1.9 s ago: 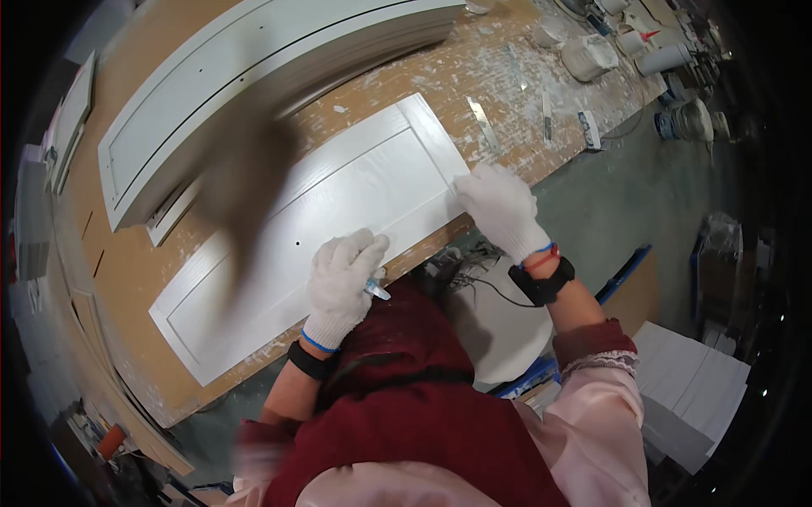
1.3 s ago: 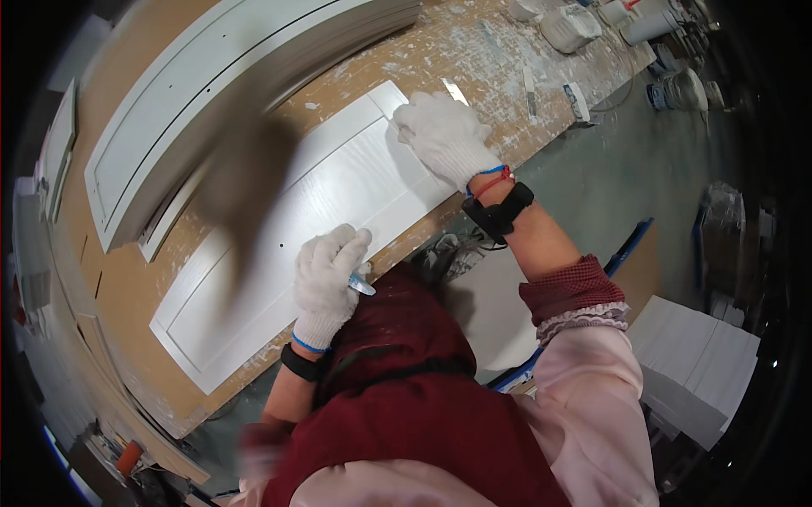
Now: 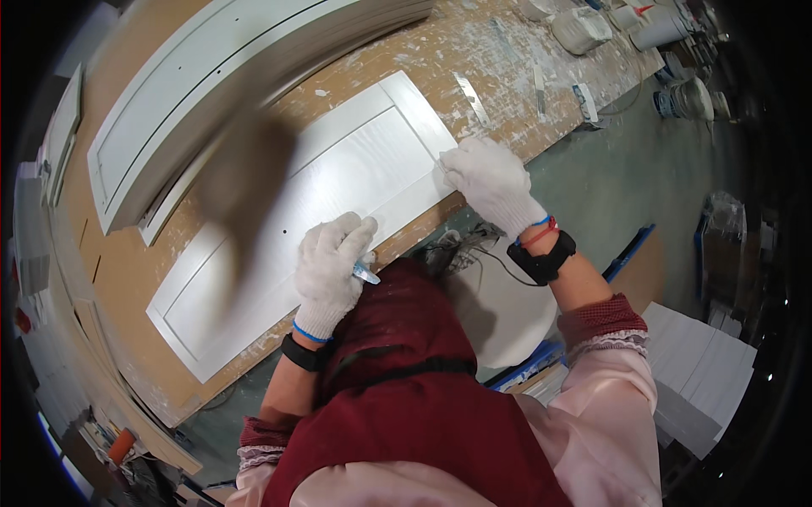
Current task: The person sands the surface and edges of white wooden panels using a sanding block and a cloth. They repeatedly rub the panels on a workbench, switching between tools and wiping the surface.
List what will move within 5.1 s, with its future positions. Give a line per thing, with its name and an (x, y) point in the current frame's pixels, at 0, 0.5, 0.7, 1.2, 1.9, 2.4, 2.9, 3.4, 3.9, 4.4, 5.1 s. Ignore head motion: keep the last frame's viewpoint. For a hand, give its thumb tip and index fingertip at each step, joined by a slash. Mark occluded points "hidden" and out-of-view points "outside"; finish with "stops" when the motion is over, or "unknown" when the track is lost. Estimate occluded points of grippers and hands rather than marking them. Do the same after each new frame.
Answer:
small blue sanding block: (364, 273) (363, 269) (367, 268) (295, 299) (226, 415) (180, 314) (180, 300) stops
off-white wiping cloth: (447, 172) (454, 178) (475, 271) (430, 295) (299, 351) (225, 362) (224, 351) (220, 347) (219, 339) (232, 345) (225, 331)
left hand: (367, 254)/(371, 225) (364, 251)/(368, 223) (365, 250)/(371, 223) (306, 282)/(299, 253) (222, 403)/(209, 399) (182, 325)/(179, 313) (190, 315)/(185, 307) (188, 311)/(181, 301) stops
right hand: (447, 173)/(450, 167) (457, 183)/(462, 180) (478, 280)/(477, 278) (423, 292)/(419, 284) (293, 348)/(282, 343) (219, 361)/(215, 351) (221, 351)/(217, 342) (215, 348)/(216, 341) (212, 338)/(212, 329) (224, 344)/(224, 333) (212, 327)/(215, 316)

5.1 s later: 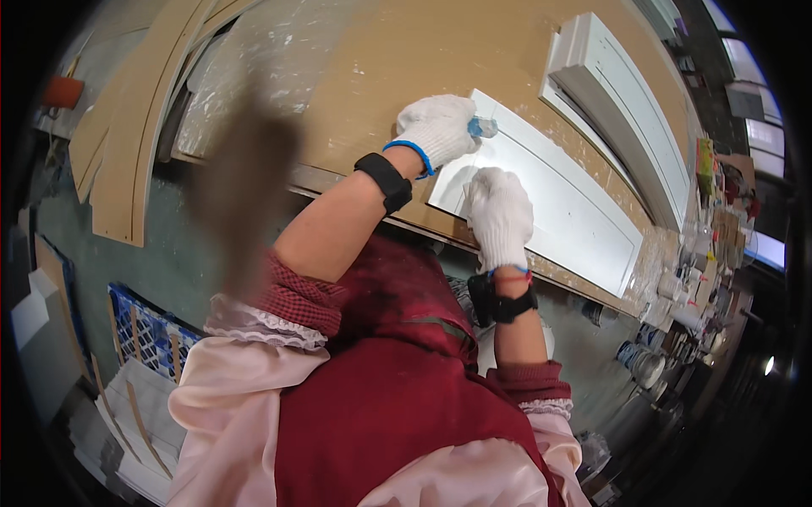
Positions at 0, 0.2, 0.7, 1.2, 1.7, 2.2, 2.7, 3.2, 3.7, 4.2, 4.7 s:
small blue sanding block: (481, 128) (479, 128) (465, 126) (451, 120) (456, 118) (466, 120) (476, 128) (474, 124) (466, 125) (467, 122) (473, 123)
off-white wiping cloth: (473, 200) (479, 214) (479, 223) (442, 212) (455, 201) (463, 209) (472, 215) (528, 224) (474, 225) (463, 188) (458, 209)
left hand: (472, 143)/(458, 125) (469, 144)/(456, 125) (466, 146)/(449, 125) (456, 145)/(437, 124) (460, 142)/(442, 118) (464, 143)/(446, 123) stops
right hand: (473, 184)/(482, 182) (477, 199)/(478, 195) (486, 195)/(484, 190) (440, 210)/(445, 207) (463, 189)/(465, 184) (464, 206)/(471, 191) (469, 209)/(472, 203) (567, 188)/(560, 185) (473, 229)/(477, 207) (462, 182)/(472, 183) (458, 197)/(471, 192)

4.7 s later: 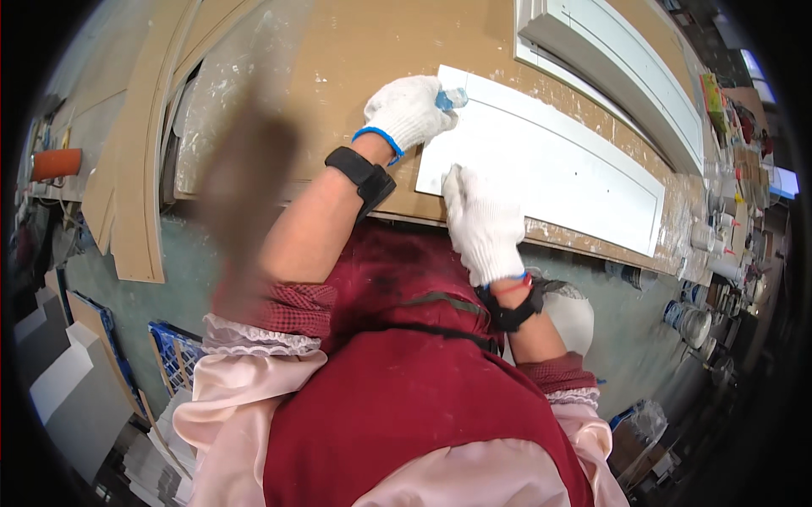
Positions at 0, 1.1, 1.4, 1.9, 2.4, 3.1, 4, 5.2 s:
small blue sanding block: (450, 99) (428, 103) (422, 110) (424, 132) (424, 139) (437, 144) (444, 134) (389, 112)
off-white wiping cloth: (452, 190) (489, 203) (510, 187) (471, 168) (469, 181) (483, 123) (480, 124) (548, 56)
left hand: (450, 119)/(430, 105) (435, 124)/(422, 113) (430, 128)/(415, 115) (425, 142)/(418, 128) (427, 142)/(418, 133) (433, 146)/(430, 139) (436, 140)/(429, 130) (421, 123)/(411, 125)
right hand: (448, 177)/(462, 170) (488, 147)/(501, 133) (508, 136)/(514, 124) (472, 170)/(465, 163) (463, 176)/(458, 180) (475, 102)/(475, 88) (472, 89)/(477, 87) (527, 25)/(530, 7)

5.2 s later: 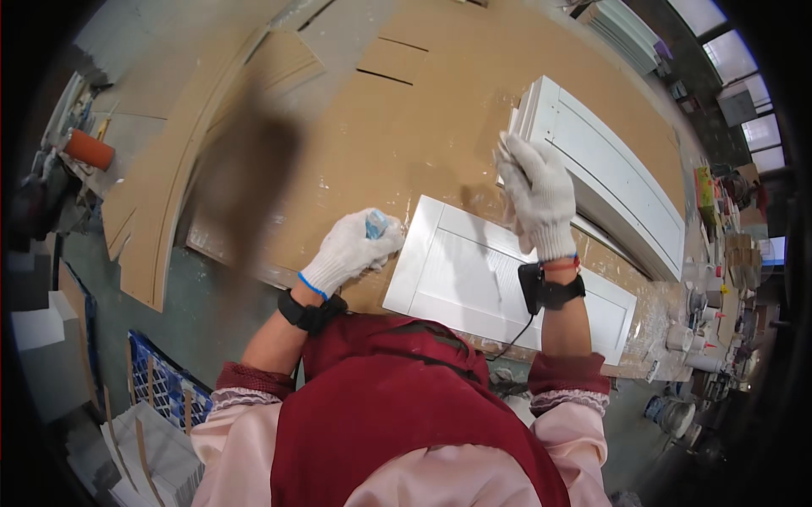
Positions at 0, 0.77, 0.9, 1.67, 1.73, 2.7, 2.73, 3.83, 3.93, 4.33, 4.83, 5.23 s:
small blue sanding block: (376, 224) (416, 306) (428, 308) (454, 233) (452, 231) (443, 243) (442, 246) (435, 266) (434, 266) (449, 240) (444, 243) (436, 254)
off-white wiping cloth: (514, 193) (574, 245) stops
left hand: (400, 239)/(392, 239) (427, 332)/(411, 279) (442, 338)/(421, 280) (410, 248)/(410, 229) stops
right hand: (504, 158)/(509, 140) (434, 323)/(438, 288) (425, 326)/(427, 297) (449, 233)/(460, 223) (448, 232)/(459, 222) (437, 244)/(447, 231) (436, 247)/(446, 235) (431, 268)/(438, 257) (429, 269)/(437, 256) (444, 243)/(455, 232) (439, 243)/(448, 233) (434, 255)/(439, 244)

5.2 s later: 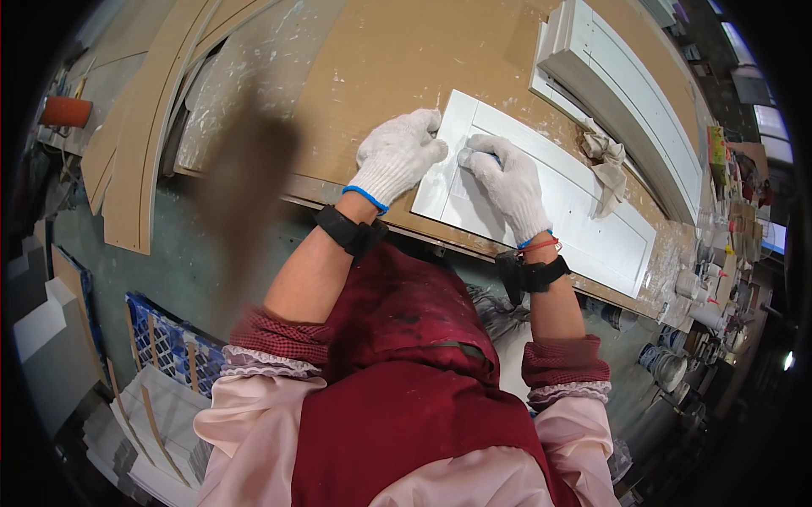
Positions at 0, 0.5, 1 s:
small blue sanding block: (469, 158) (457, 183) (496, 249)
right hand: (469, 157)/(471, 149) (458, 187)/(459, 176) (496, 252)/(492, 236)

